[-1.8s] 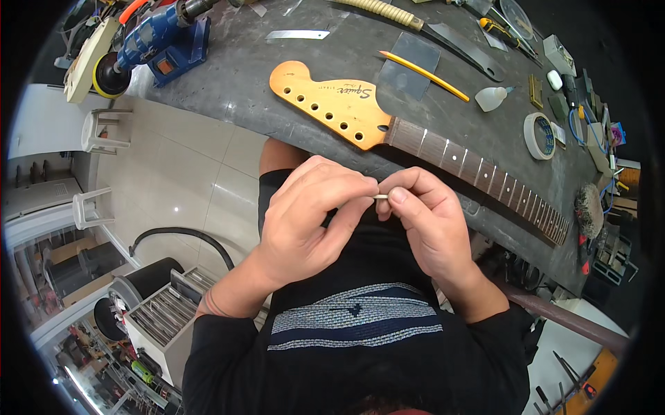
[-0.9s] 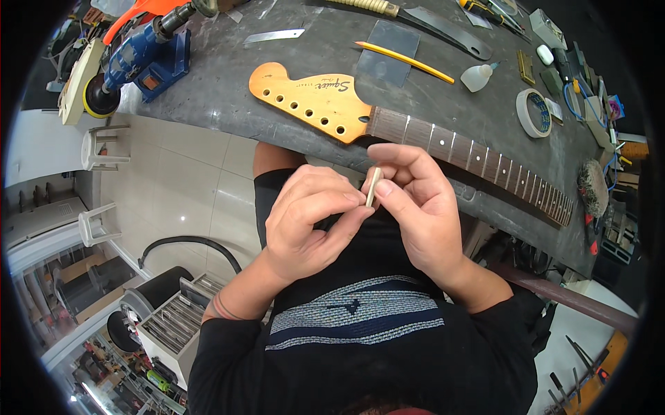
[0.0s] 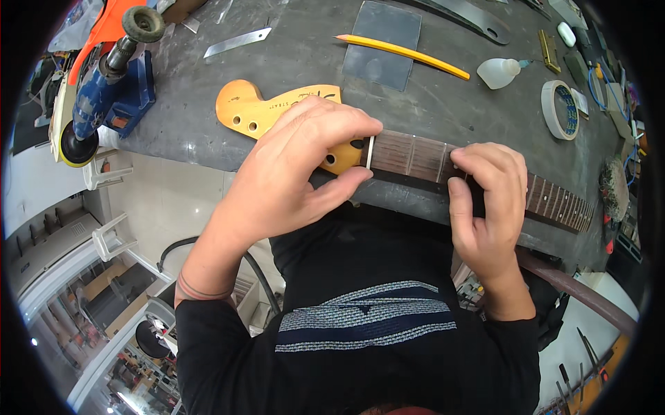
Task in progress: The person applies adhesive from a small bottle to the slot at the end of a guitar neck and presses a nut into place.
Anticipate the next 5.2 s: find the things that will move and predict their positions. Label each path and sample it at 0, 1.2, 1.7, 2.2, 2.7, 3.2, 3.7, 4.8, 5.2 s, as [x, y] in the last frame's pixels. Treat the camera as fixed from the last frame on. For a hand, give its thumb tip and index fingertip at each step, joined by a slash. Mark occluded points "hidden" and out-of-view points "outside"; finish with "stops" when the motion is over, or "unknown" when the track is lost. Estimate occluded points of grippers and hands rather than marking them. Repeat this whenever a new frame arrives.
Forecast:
left hand: [355, 170]/[373, 125] [353, 169]/[357, 159] [355, 169]/[355, 159] [356, 175]/[360, 159] [364, 181]/[359, 168] [363, 179]/[360, 168] [362, 181]/[362, 168] [360, 181]/[347, 170] [356, 177]/[347, 170]
right hand: [453, 180]/[458, 156] [449, 176]/[450, 157] [450, 177]/[450, 158] [440, 190]/[445, 154] [401, 193]/[390, 130] [398, 187]/[388, 132] [397, 189]/[386, 131] [410, 192]/[409, 127] [396, 185]/[392, 130]

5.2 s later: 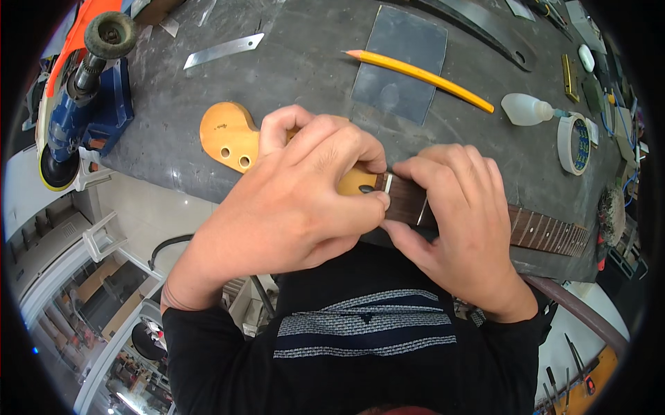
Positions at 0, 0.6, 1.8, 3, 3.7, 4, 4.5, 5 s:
small white guitar nut: [387, 191] [387, 190] [408, 172] [418, 161] [417, 151] [417, 148] [416, 156] [418, 154]
wooden guitar neck: [450, 211] [449, 208] [461, 182] [470, 167] stops
left hand: [360, 217]/[352, 215] [351, 216]/[354, 214] [375, 223]/[386, 161] [400, 223]/[405, 158] [392, 197]/[401, 147] [394, 196]/[404, 145] [388, 208]/[403, 157] [390, 203]/[407, 153]
right hand: [401, 222]/[404, 172] [416, 224]/[425, 173] [447, 188]/[443, 141] [455, 165]/[447, 119] [453, 166]/[432, 128] [442, 173]/[422, 136] [455, 165]/[433, 126] [456, 161]/[429, 121]

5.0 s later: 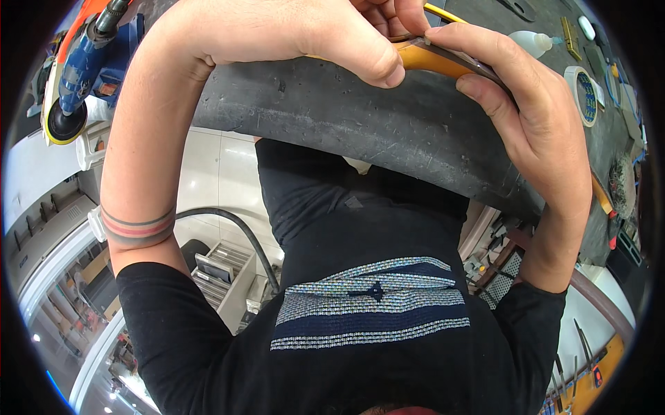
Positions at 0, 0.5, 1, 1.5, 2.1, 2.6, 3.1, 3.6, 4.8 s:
small white guitar nut: [427, 40] [416, 80] [401, 97] [401, 98] [400, 101] [402, 98] [402, 106] [403, 101] [401, 114]
wooden guitar neck: [481, 67] [474, 97] [459, 116] [458, 117] [458, 116] [458, 116] [457, 117] [458, 117] [464, 133]
left hand: [404, 83]/[416, 48] [375, 107]/[388, 70] [374, 125]/[386, 116] [376, 121]/[382, 111] [376, 119]/[384, 109] [374, 122]/[383, 112] [374, 125]/[407, 108] [366, 119]/[397, 105] [377, 126]/[373, 120]
right hand: [466, 78]/[435, 34] [454, 116]/[448, 60] [430, 127]/[426, 68] [415, 121]/[412, 73] [414, 123]/[414, 72] [421, 126]/[418, 71] [416, 123]/[414, 77] [417, 127]/[416, 75] [437, 162]/[450, 103]

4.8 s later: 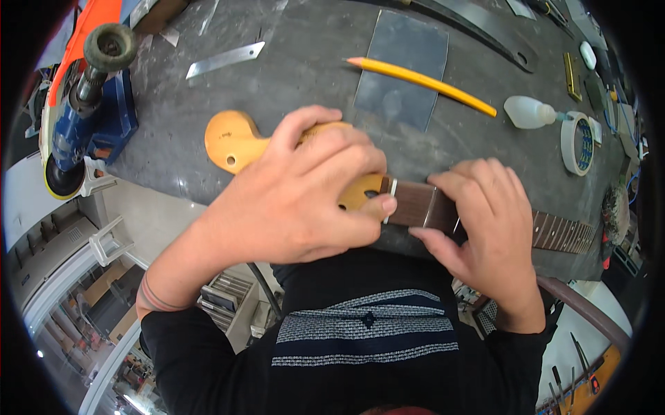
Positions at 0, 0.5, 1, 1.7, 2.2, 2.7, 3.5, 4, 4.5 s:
small white guitar nut: [391, 199] [388, 209] [389, 261] [406, 297] [420, 216] [417, 188] [422, 193] [422, 193] [421, 185]
wooden guitar neck: [451, 214] [448, 218] [449, 257] [469, 304] [485, 234] [472, 209] stops
left hand: [369, 209]/[363, 212] [362, 215]/[361, 203] [365, 266]/[337, 268] [368, 295]/[363, 330] [340, 238]/[409, 227] [357, 210]/[420, 199] [366, 215]/[419, 200] [362, 210]/[417, 201] [357, 195]/[408, 184]
right hand: [425, 235]/[440, 182] [419, 238]/[436, 187] [422, 260]/[442, 237] [437, 298]/[461, 277] [455, 246]/[475, 203] [447, 220]/[468, 179] [425, 216]/[439, 177] [426, 222]/[437, 184] [426, 224]/[437, 185]

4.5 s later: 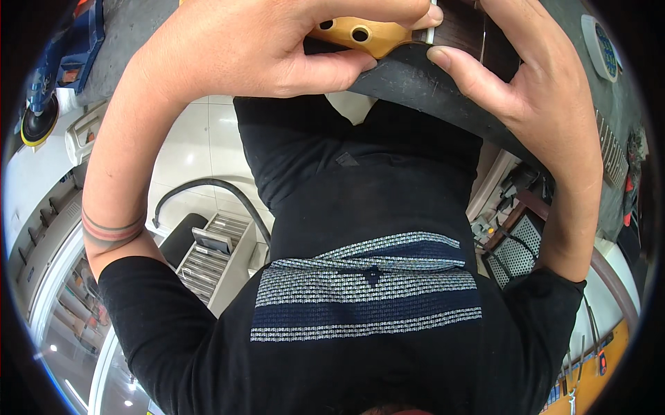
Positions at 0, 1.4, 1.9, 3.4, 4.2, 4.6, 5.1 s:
small white guitar nut: [431, 20] [442, 19] outside [437, 15] [426, 36] [427, 39] [430, 42]
wooden guitar neck: [503, 50] [514, 47] [531, 14] [512, 43] [506, 63] stops
left hand: [345, 40]/[414, 15] [367, 54]/[411, 22] [379, 0]/outside [358, 50]/[392, 14] [359, 67]/[404, 38] [382, 58]/[380, 44] [384, 59]/[388, 49]
right hand: [446, 67]/[452, 3] [474, 72]/[481, 11] [500, 48]/outside [469, 57]/outside [453, 77]/outside [446, 86]/[439, 3] [440, 87]/[437, 5]

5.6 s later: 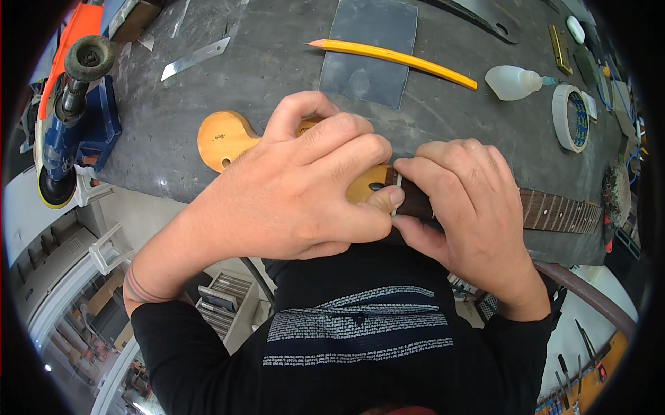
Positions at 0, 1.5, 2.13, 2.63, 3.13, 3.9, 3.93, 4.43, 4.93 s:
small white guitar nut: [398, 193] [394, 181] [400, 168] [400, 179] [423, 151] [425, 126] [425, 127] [422, 135] [399, 172]
wooden guitar neck: [459, 201] [459, 192] [463, 189] [463, 193] [482, 165] [489, 152] [490, 153] [492, 157] [468, 186]
left hand: [371, 205]/[360, 208] [342, 210]/[383, 191] [351, 188]/[383, 175] [357, 207]/[393, 190] [374, 188]/[377, 136] [367, 171]/[389, 117] [365, 172]/[387, 114] [366, 180]/[385, 127] [336, 216]/[378, 182]
right hand: [403, 221]/[406, 163] [440, 216]/[464, 146] [506, 91]/[527, 67] [459, 195]/[470, 156] [484, 170]/[493, 125] [486, 164]/[491, 124] [486, 166]/[491, 126] [481, 173]/[490, 129] [453, 207]/[472, 159]

